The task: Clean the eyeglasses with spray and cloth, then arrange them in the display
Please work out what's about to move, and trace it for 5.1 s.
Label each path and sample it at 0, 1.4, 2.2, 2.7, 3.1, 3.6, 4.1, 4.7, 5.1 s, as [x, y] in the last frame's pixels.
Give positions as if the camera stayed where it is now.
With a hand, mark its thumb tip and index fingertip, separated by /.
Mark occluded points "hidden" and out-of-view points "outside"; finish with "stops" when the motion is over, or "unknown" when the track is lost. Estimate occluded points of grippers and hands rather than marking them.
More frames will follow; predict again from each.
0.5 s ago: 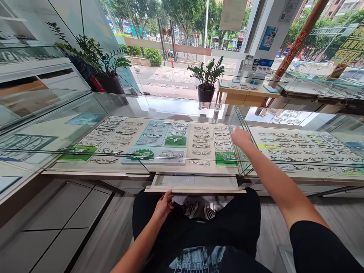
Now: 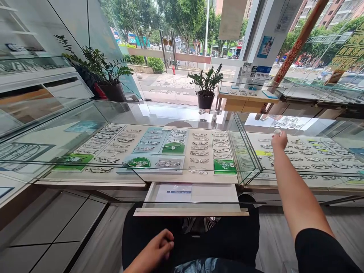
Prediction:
small white spray bottle: hidden [141, 121] [127, 125] stops
thin-framed eyeglasses: [226, 165] [226, 165] [226, 165] [226, 165] [229, 165] [248, 192] [233, 151] stops
left hand: [176, 244]/[171, 245] [150, 126]/[144, 125] [222, 195]/[213, 202] [227, 162]/[228, 160] [227, 165]/[227, 167] [243, 188]/[238, 191] [233, 150]/[231, 153] [244, 169]/[243, 169] [238, 186]/[236, 189]
right hand: [267, 131]/[272, 130] [271, 133]/[278, 132] [280, 129]/[273, 135] [278, 127]/[271, 136] [276, 128]/[270, 136] stops

